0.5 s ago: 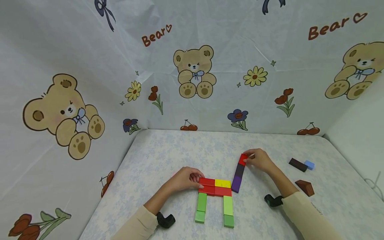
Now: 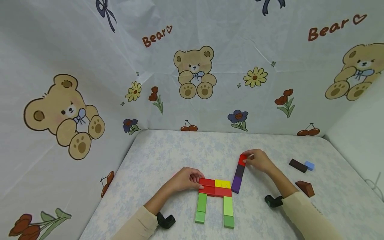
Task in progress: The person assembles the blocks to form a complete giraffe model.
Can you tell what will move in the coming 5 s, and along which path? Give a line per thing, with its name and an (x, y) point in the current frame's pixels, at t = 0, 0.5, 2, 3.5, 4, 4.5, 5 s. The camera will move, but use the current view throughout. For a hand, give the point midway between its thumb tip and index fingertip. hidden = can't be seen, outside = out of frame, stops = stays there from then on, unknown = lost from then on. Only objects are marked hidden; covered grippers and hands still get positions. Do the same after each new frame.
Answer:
dark brown rectangular block: (298, 165) (298, 165) (298, 169) (290, 166) (276, 160) (261, 155) (254, 151)
right hand: (246, 159) (248, 158) (301, 165) (294, 168) (280, 162) (265, 157) (257, 154)

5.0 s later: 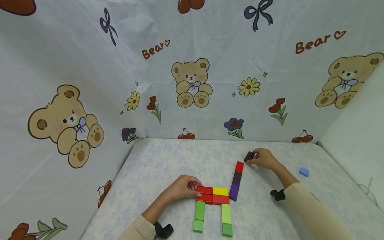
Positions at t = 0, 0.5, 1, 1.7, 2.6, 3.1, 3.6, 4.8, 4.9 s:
dark brown rectangular block: (250, 157) (246, 157) (244, 157) stops
right hand: (253, 160) (250, 158) (249, 156) (246, 157) (249, 156) (263, 155) (287, 159) (310, 174) (309, 175)

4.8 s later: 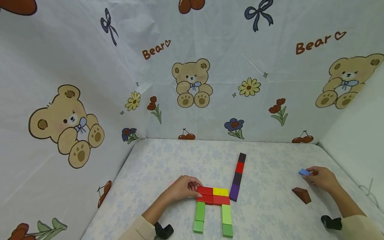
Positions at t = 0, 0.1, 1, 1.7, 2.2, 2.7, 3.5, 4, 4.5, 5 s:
small light blue block: (304, 173) (304, 172) (286, 158) (265, 155) (254, 152) (251, 151) (249, 151) (245, 150) stops
right hand: (310, 175) (310, 175) (290, 161) (268, 157) (257, 154) (254, 153) (255, 151) (251, 151) stops

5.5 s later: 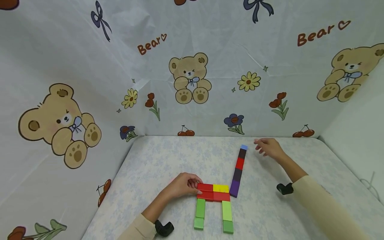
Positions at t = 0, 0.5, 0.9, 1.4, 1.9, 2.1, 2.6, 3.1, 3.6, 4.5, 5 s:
brown trapezoid block: (302, 190) (302, 190) (302, 190) (302, 190) (302, 190) (304, 190) (304, 189) (307, 185) (307, 184) (297, 176) (280, 168)
right hand: (257, 142) (267, 148) (281, 158) (295, 172) (306, 185) (307, 189) (307, 186) (312, 182) (312, 184) (300, 177) (283, 170)

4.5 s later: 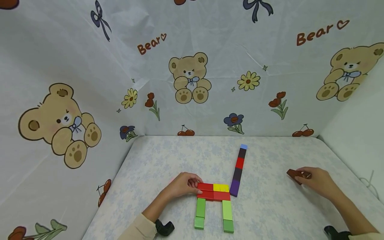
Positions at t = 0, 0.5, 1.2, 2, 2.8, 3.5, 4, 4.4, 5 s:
brown trapezoid block: (296, 175) (280, 168) (265, 158) (256, 151) stops
right hand: (300, 176) (283, 169) (267, 159) (259, 153) (257, 150) (257, 149) (261, 150) (256, 162) (242, 183)

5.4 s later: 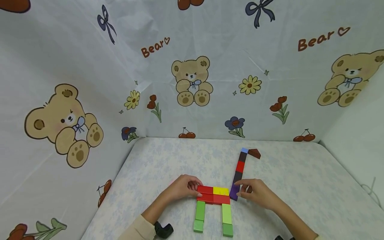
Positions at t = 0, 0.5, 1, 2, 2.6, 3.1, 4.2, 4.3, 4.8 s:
pink rectangular block: hidden hidden (179, 189) (178, 189) (182, 191) (186, 190) (189, 187) stops

